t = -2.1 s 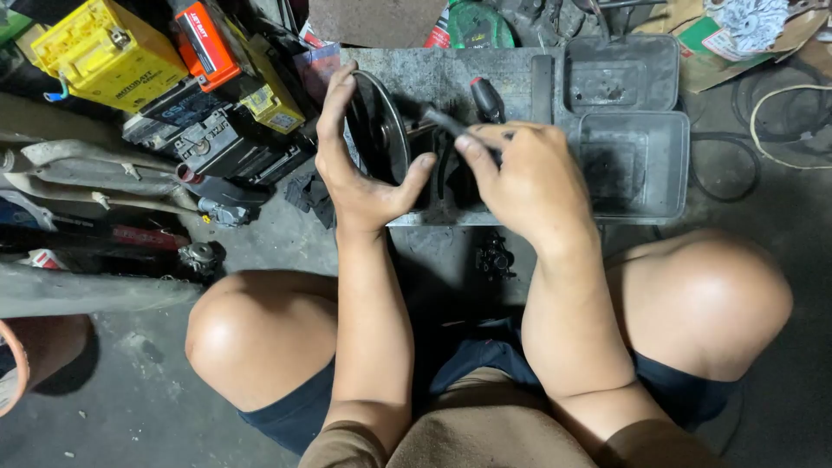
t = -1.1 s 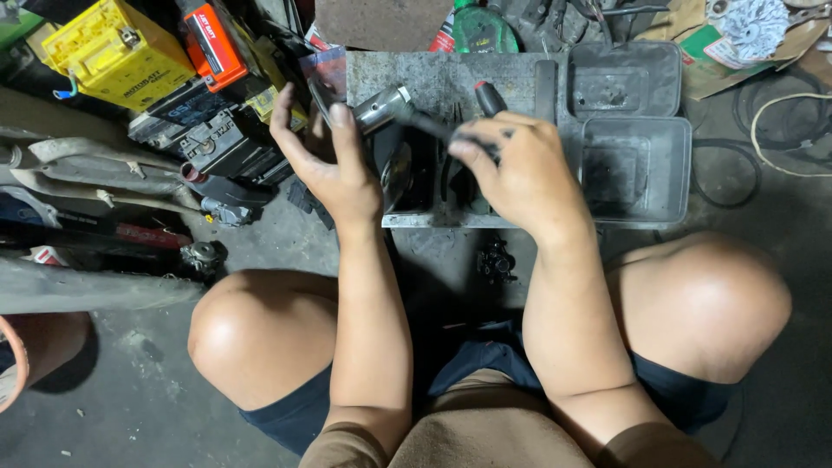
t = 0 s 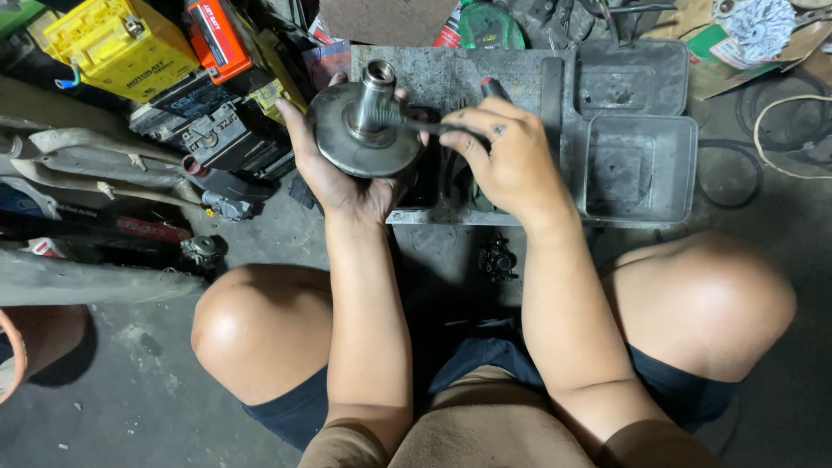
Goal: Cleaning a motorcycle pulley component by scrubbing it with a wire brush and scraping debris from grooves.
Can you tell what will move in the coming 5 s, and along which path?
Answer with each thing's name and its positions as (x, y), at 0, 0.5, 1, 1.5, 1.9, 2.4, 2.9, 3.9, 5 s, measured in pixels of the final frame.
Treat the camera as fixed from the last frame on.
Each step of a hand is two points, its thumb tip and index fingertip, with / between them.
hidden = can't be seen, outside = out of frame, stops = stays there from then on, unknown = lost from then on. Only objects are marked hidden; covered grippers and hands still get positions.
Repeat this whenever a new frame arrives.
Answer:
steel pulley disc with shaft: (367, 126) (373, 128) (379, 128) (402, 142) (411, 150) (424, 171) (430, 156) (437, 145) (353, 138)
small wire brush: (432, 127) (434, 118) (441, 131) (416, 112) (416, 116) (404, 141) (415, 119) (426, 77) (445, 136)
left hand: (278, 92)/(339, 72) (289, 99)/(371, 90) (293, 100)/(367, 73) (311, 100)/(408, 78) (332, 97)/(428, 89) (350, 98)/(453, 117) (348, 116)/(447, 94) (350, 135)/(425, 79) (260, 151)/(327, 69)
right hand: (442, 132)/(441, 125) (449, 126)/(444, 117) (467, 141)/(460, 121) (423, 161)/(428, 109) (444, 155)/(442, 120) (444, 180)/(440, 142) (440, 162)/(454, 127) (442, 145)/(466, 106) (465, 154)/(450, 140)

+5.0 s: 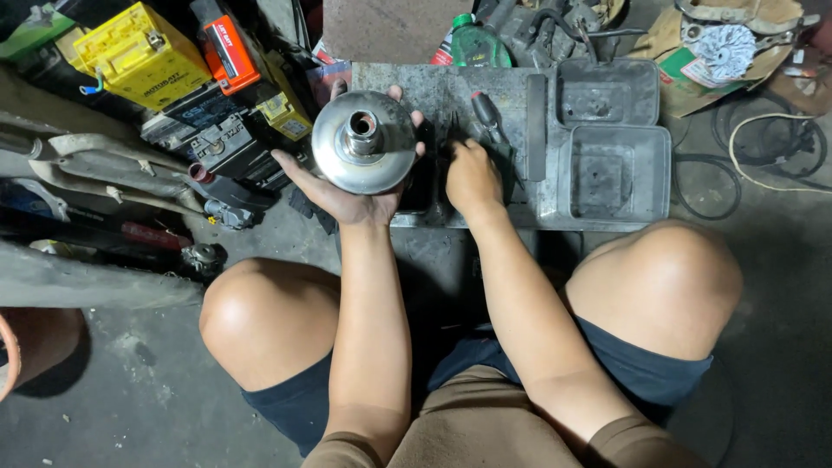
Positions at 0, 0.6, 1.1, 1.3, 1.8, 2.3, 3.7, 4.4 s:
steel pulley disc with shaft: (363, 142) (354, 140) (362, 142) (370, 143) (379, 150) (386, 154) (393, 156) (365, 150)
small wire brush: (445, 147) (463, 123) (445, 135) (448, 142) (453, 139) (454, 132) (478, 116) (442, 161)
left hand: (278, 152)/(343, 80) (273, 154)/(330, 86) (282, 149)/(347, 86) (290, 143)/(358, 90) (298, 136)/(377, 89) (307, 130)/(392, 90) (312, 138)/(396, 99) (310, 146)/(353, 91)
right hand: (463, 163)/(449, 151) (473, 129)/(472, 122) (467, 147)/(468, 137) (473, 153)/(471, 143) (472, 148)/(475, 144) (473, 142)/(471, 135) (484, 118)/(483, 119) (459, 169)/(446, 165)

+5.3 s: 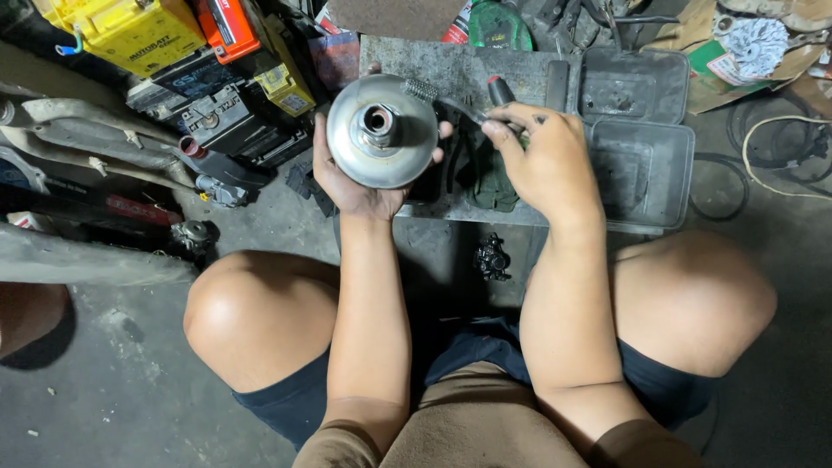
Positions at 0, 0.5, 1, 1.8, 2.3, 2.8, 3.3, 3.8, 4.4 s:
steel pulley disc with shaft: (381, 131) (404, 142) (408, 147) (423, 156) (424, 156) (402, 148) (373, 126) (355, 127) (368, 128)
small wire brush: (468, 112) (471, 118) (474, 114) (473, 124) (466, 121) (481, 129) (452, 157) (453, 139) (445, 149)
left hand: (322, 114)/(377, 68) (351, 112)/(414, 76) (354, 111)/(425, 91) (373, 111)/(447, 97) (378, 110)/(449, 102) (350, 110)/(421, 85) (310, 120)/(359, 75) (278, 144)/(324, 85) (290, 133)/(344, 79)
right hand: (492, 131)/(492, 117) (500, 133)/(505, 123) (501, 125)/(498, 122) (497, 134)/(492, 130) (485, 137)/(484, 132) (506, 142)/(506, 129) (476, 171)/(466, 166) (477, 153)/(471, 148) (469, 162)/(466, 154)

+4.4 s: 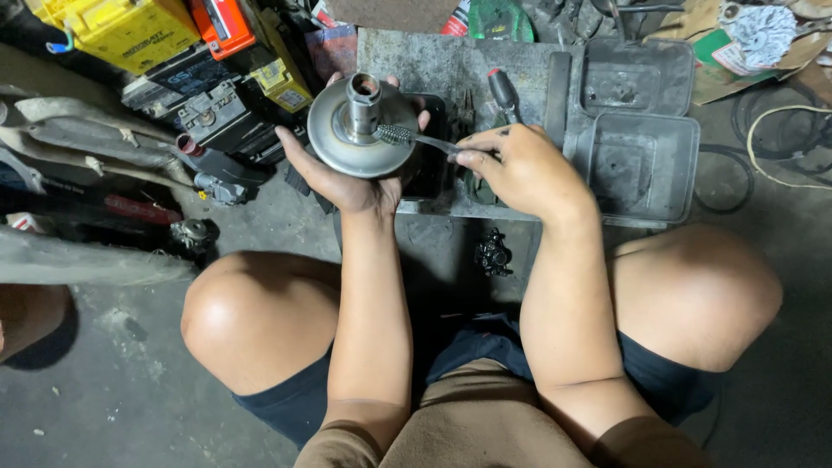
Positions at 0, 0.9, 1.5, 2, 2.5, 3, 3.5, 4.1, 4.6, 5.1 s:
steel pulley disc with shaft: (363, 124) (359, 126) (367, 127) (365, 126) (372, 120) (373, 124) (380, 131) (372, 130) (389, 138) (394, 142)
small wire brush: (442, 144) (437, 150) (439, 148) (441, 144) (435, 161) (452, 143) (463, 121) (451, 151) (473, 117) (458, 134)
left hand: (282, 130)/(337, 73) (284, 134)/(336, 79) (292, 134)/(346, 83) (293, 133)/(343, 80) (297, 127)/(349, 69) (289, 122)/(364, 71) (295, 110)/(381, 75) (286, 107)/(377, 68) (305, 100)/(409, 75) (309, 101)/(413, 75)
right hand: (466, 158)/(463, 149) (460, 165)/(454, 161) (461, 166)/(454, 176) (462, 163)/(452, 169) (458, 175)/(447, 179) (475, 162)/(469, 155) (482, 139)/(482, 127) (472, 167)/(470, 157) (491, 128)/(495, 118) (476, 147)/(469, 145)

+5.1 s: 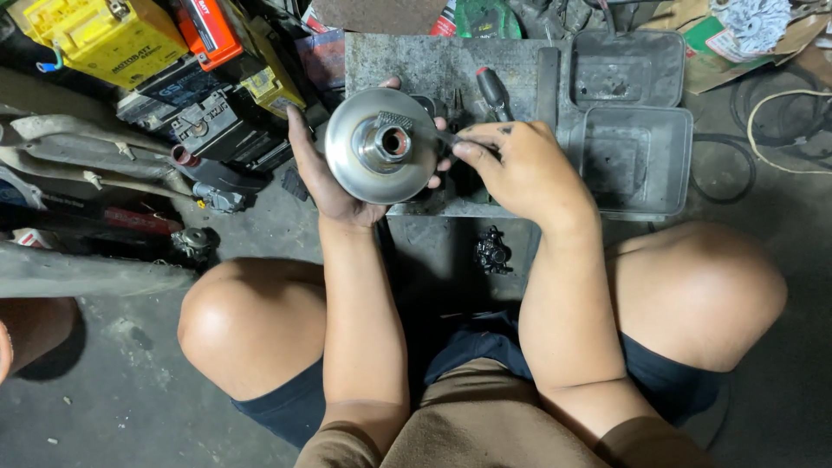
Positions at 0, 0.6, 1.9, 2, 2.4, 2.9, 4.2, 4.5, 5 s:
steel pulley disc with shaft: (382, 146) (404, 155) (388, 139) (392, 135) (376, 126) (377, 122) (360, 125) (358, 126) (354, 127)
small wire brush: (445, 135) (455, 118) (454, 106) (444, 108) (444, 105) (449, 108) (427, 158) (440, 128) (413, 167)
left hand: (295, 109)/(397, 78) (324, 108)/(428, 95) (308, 111)/(389, 75) (311, 114)/(384, 75) (295, 118)/(359, 63) (287, 116)/(346, 67) (282, 142)/(323, 87) (285, 142)/(324, 87) (280, 152)/(313, 91)
right hand: (463, 147)/(456, 146) (478, 134)/(481, 134) (473, 129)/(479, 134) (466, 129)/(469, 124) (469, 130)/(474, 131) (466, 125)/(464, 120) (447, 171)/(436, 168) (454, 137)/(448, 131) (435, 175)/(427, 168)

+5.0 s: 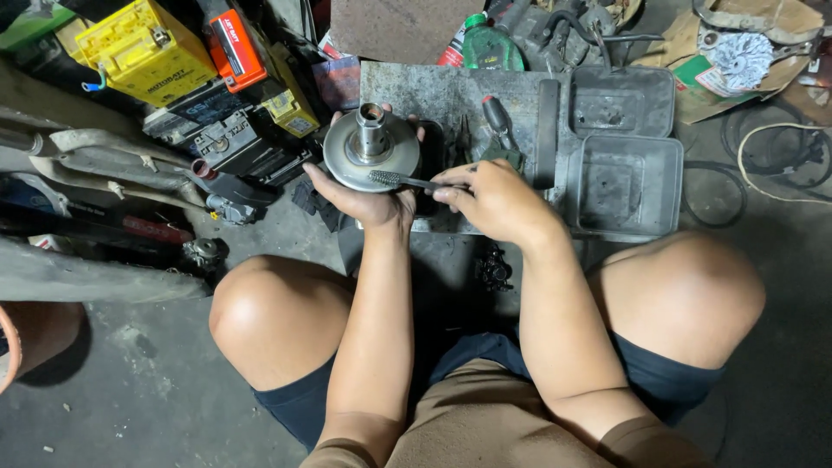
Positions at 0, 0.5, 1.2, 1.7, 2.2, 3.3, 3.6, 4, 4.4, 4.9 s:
steel pulley disc with shaft: (372, 147) (376, 147) (364, 151) (369, 151) (368, 152) (369, 149) (367, 147) (369, 148) (379, 151) (386, 156)
small wire brush: (426, 185) (437, 168) (428, 171) (430, 172) (437, 166) (421, 185) (440, 151) (433, 185) (456, 164) (459, 157)
left hand: (303, 168)/(336, 113) (303, 163)/(348, 107) (297, 171)/(332, 113) (297, 171)/(336, 112) (301, 168)/(333, 112) (299, 171)/(329, 110) (296, 160)/(339, 105) (293, 157)/(345, 97) (297, 148)/(367, 105) (305, 138)/(388, 103)
right hand: (447, 192)/(439, 186) (455, 179)/(445, 174) (442, 182)/(436, 179) (447, 186)/(440, 186) (451, 177)/(445, 168) (437, 191)/(448, 224) (462, 167)/(454, 164) (454, 193)/(451, 189) (477, 174)/(471, 168) (481, 173)/(469, 165)

